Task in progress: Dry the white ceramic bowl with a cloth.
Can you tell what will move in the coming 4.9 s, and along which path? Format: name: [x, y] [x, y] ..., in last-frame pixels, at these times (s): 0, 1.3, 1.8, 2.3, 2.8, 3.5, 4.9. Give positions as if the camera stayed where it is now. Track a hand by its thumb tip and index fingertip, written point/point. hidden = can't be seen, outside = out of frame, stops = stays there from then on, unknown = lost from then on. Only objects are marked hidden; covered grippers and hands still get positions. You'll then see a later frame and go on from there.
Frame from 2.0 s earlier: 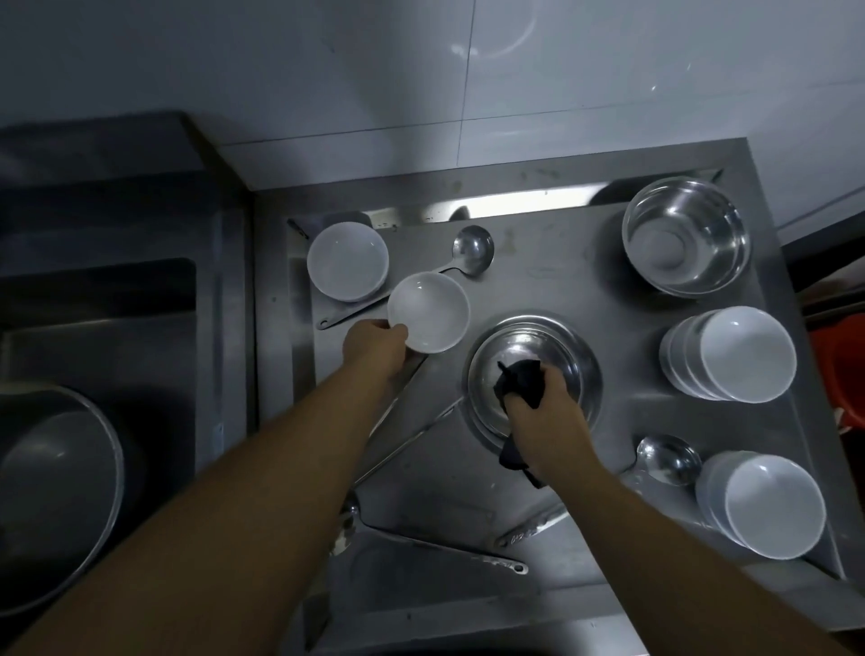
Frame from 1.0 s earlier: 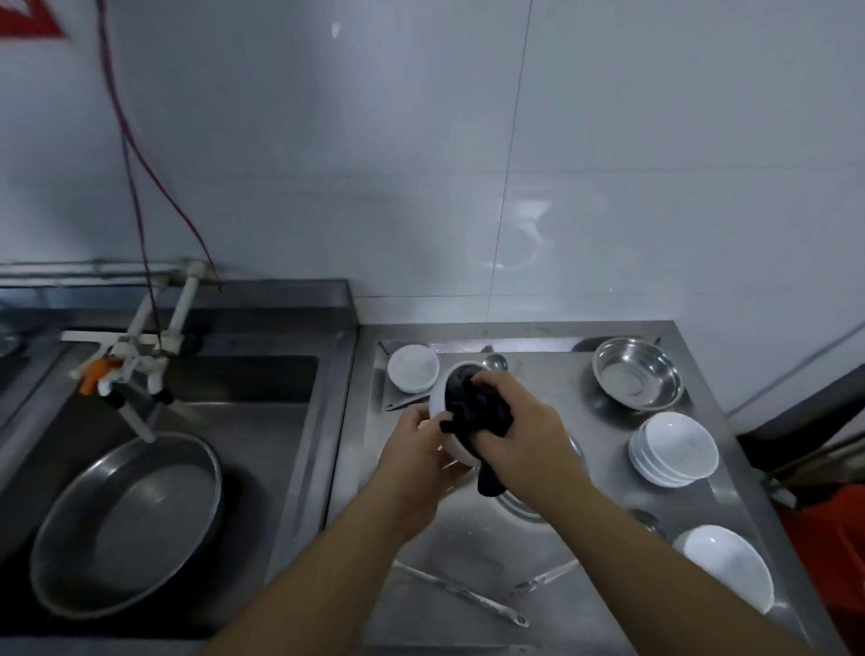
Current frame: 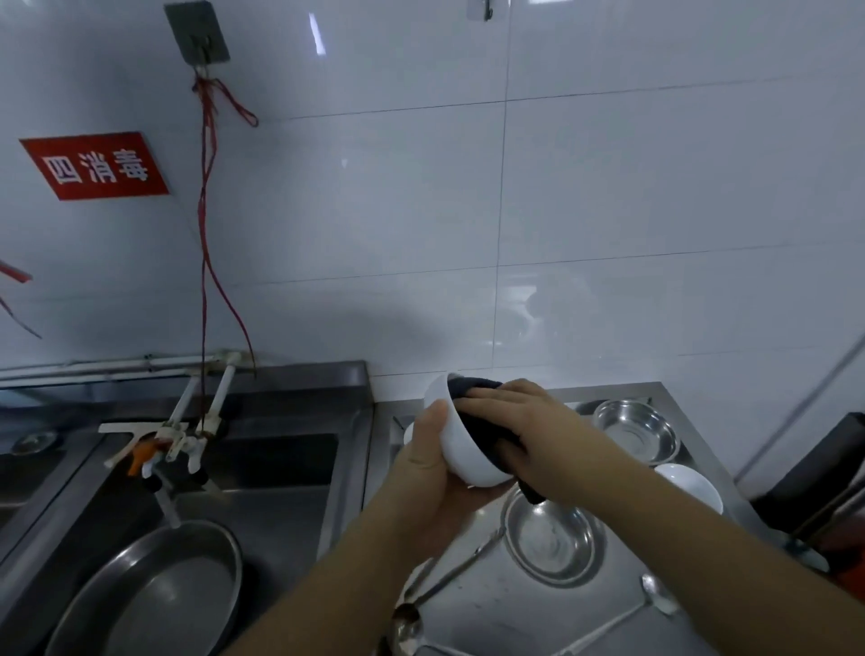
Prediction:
white ceramic bowl: [459, 436] [440, 411] [440, 420] [447, 409] [461, 382] [422, 365] [472, 404]
dark cloth: [487, 426] [488, 445] [456, 412] [485, 467] [484, 444] [491, 448] [499, 459]
left hand: [451, 402]/[488, 403] [449, 384]/[461, 383] [443, 392]/[470, 388] [465, 414]/[457, 364] [414, 383]/[438, 403] [393, 364]/[407, 352] [458, 416]/[471, 385]
right hand: [496, 432]/[449, 399] [464, 414]/[465, 427] [465, 418]/[433, 386] [474, 389]/[453, 396] [495, 348]/[466, 359] [499, 377]/[480, 400] [497, 366]/[478, 382]

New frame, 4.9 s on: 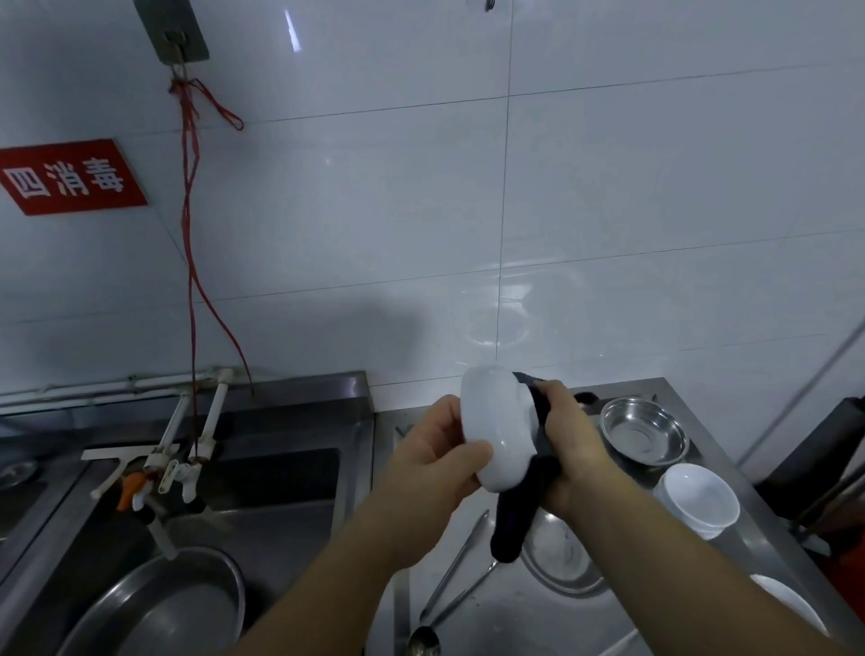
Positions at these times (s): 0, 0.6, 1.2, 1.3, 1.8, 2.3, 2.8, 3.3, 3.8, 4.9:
white ceramic bowl: [497, 427] [495, 430] [501, 417] [504, 416] [484, 405] [484, 435] [463, 448] [515, 544] outside [851, 654]
dark cloth: [528, 484] [511, 498] [515, 495] [520, 496] [512, 472] [523, 485] [493, 532] [541, 648] outside outside
left hand: [489, 445]/[497, 408] [480, 433]/[491, 424] [502, 449]/[509, 418] [510, 459]/[519, 425] [497, 432]/[508, 427] [500, 475]/[503, 482] [473, 487]/[492, 486] [458, 523]/[471, 517] outside/[729, 648] [804, 628]/[801, 618]
right hand: [519, 383]/[500, 401] [515, 417]/[489, 422] [522, 409]/[494, 413] [525, 409]/[503, 416] [528, 411]/[508, 405] [516, 402]/[505, 387] [481, 436]/[485, 441] [557, 525]/[546, 536] outside outside

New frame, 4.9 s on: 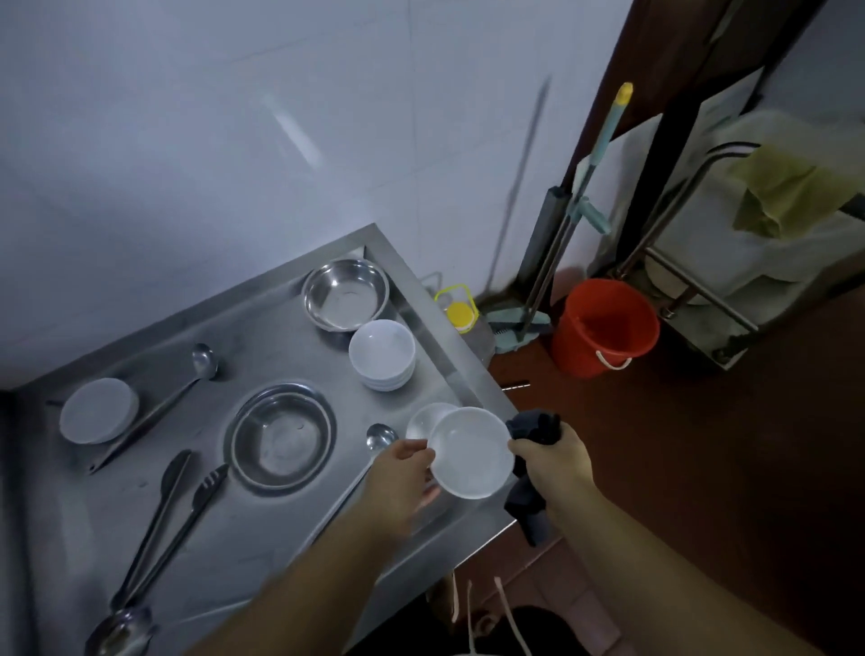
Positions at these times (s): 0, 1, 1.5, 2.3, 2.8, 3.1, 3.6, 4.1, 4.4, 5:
white ceramic bowl: [470, 452] [442, 438] [445, 430] stops
white ceramic bowl: [99, 411] [99, 411] [99, 411] [99, 411] [99, 411] [99, 411] [108, 411] [97, 433] [54, 471] outside
dark cloth: [528, 473] [482, 406] [466, 363] [236, 472] [167, 461] [174, 419] [193, 406] [147, 425] [34, 464] outside
left hand: [431, 453]/[431, 445] [412, 458]/[409, 448] [372, 475]/[370, 465] [159, 564]/[165, 542] [77, 543]/[85, 527] [70, 486]/[80, 484] [89, 437]/[92, 447] [69, 452]/[81, 456] [37, 489]/[53, 483] outside
right hand: [510, 439]/[531, 422] [468, 412]/[476, 393] [457, 376]/[459, 358] [229, 489]/[234, 461] [162, 473]/[163, 454] [165, 431]/[172, 410] [188, 416]/[193, 399] [146, 397]/[144, 400] [35, 443]/[18, 435] outside

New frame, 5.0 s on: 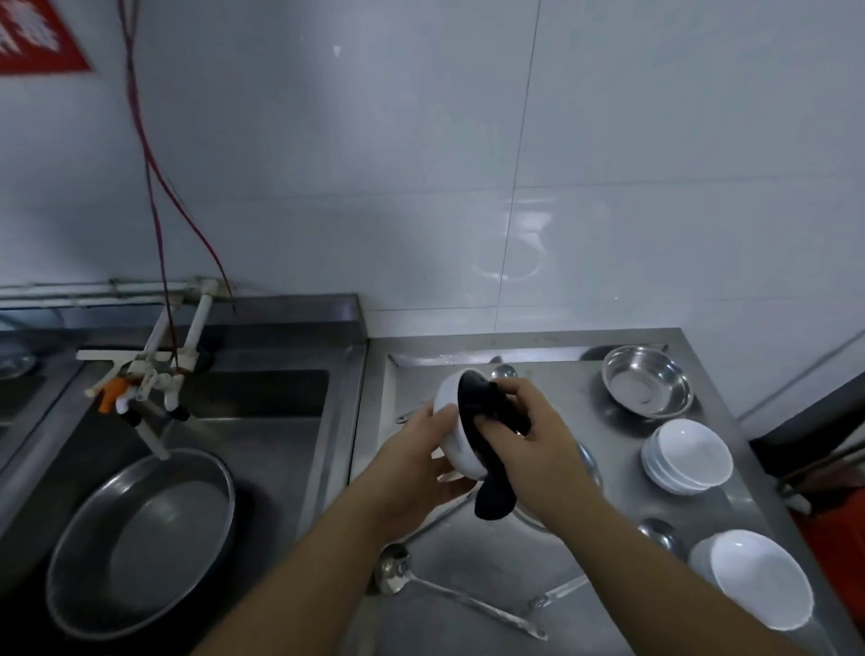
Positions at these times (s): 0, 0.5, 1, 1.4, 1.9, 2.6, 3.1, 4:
white ceramic bowl: [457, 425] [512, 458] [451, 415] [404, 431] [408, 411] [419, 414] [437, 397] [428, 360]
dark cloth: [489, 444] [539, 444] [541, 508] [458, 496] [432, 431] [445, 412] [466, 468] [477, 450]
left hand: [457, 408]/[470, 410] [524, 418]/[536, 409] [481, 413]/[464, 351] [416, 429]/[440, 379] [410, 392]/[432, 369] [423, 400]/[450, 369] [462, 429]/[452, 348] [368, 353]/[404, 342]
right hand: [477, 416]/[478, 391] [544, 462]/[499, 427] [469, 418]/[460, 444] [432, 420]/[403, 439] [434, 430]/[403, 413] [435, 416]/[413, 380] [476, 374]/[447, 383] [504, 353]/[465, 374]

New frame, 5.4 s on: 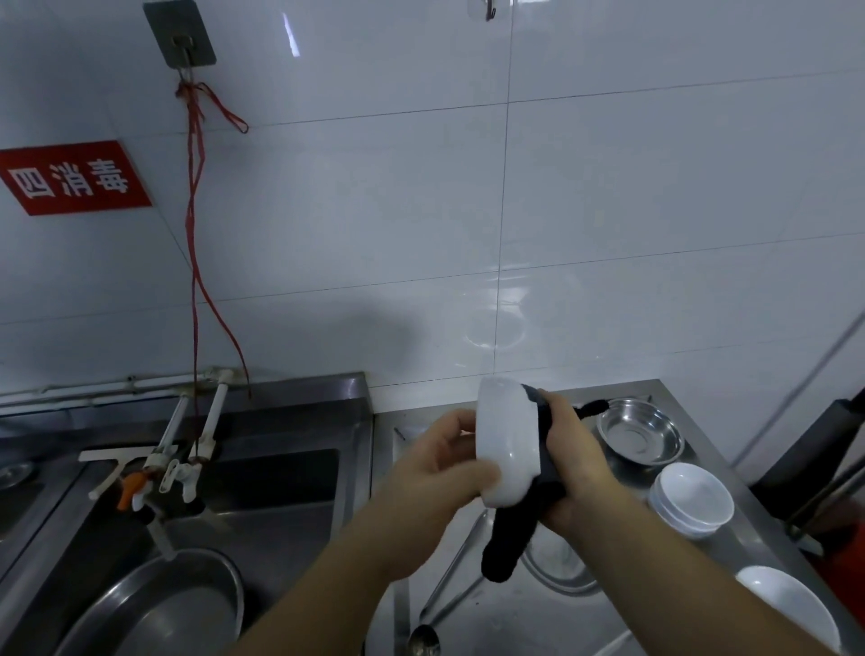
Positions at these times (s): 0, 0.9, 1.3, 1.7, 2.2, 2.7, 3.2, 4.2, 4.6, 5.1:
white ceramic bowl: [507, 441] [511, 431] [508, 430] [527, 473] [510, 519] [653, 626] outside [807, 589] [788, 602] [792, 607]
dark cloth: [528, 498] [529, 509] [545, 541] [582, 548] [548, 614] outside outside outside [842, 602] [845, 571]
left hand: [497, 460]/[505, 418] [507, 461]/[514, 433] [532, 492]/[536, 472] [530, 543]/[548, 494] [449, 510]/[450, 483] [590, 592]/[601, 582] outside [764, 577]/[759, 565] [751, 610]/[748, 595] [746, 609]/[729, 597]
right hand: [517, 392]/[498, 415] [525, 411]/[506, 415] [519, 451]/[497, 463] [558, 439]/[553, 453] [546, 501]/[525, 507] [704, 627]/[678, 615] outside outside [835, 596]/[821, 567] [852, 582]/[828, 550]

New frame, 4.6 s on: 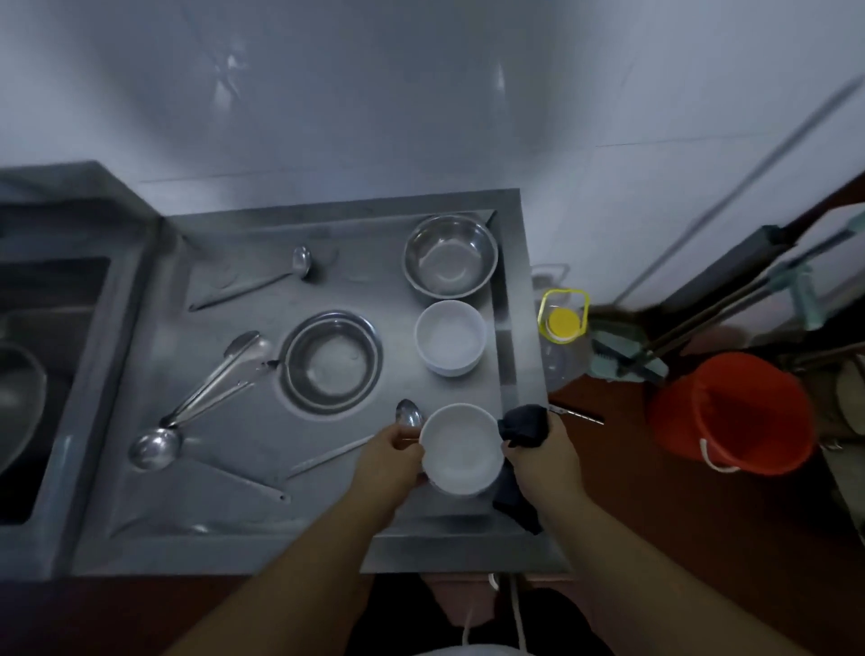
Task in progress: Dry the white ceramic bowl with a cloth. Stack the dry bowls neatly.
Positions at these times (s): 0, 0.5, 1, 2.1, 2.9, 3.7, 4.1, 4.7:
white ceramic bowl: [461, 449] [459, 454] [459, 454] [459, 454] [459, 454] [463, 452] [477, 398] [459, 217]
dark cloth: [518, 453] [524, 431] [320, 426] [320, 514] stops
stack of white bowls: [459, 460] [459, 460] [459, 460] [459, 460] [459, 460] [463, 455] [476, 401] [459, 230]
left hand: [420, 453]/[426, 440] [410, 453]/[409, 439] [269, 482]/[272, 463] [271, 488]/[282, 468] [416, 435]/[416, 437] [422, 438]/[441, 446] [433, 380]/[440, 389] [419, 208]/[433, 230]
right hand: [512, 448]/[518, 421] [519, 443]/[521, 411] [316, 440]/[305, 412] [337, 484]/[341, 439] [499, 430]/[503, 422] [499, 428]/[484, 438] [513, 361]/[497, 379] [498, 189]/[479, 227]

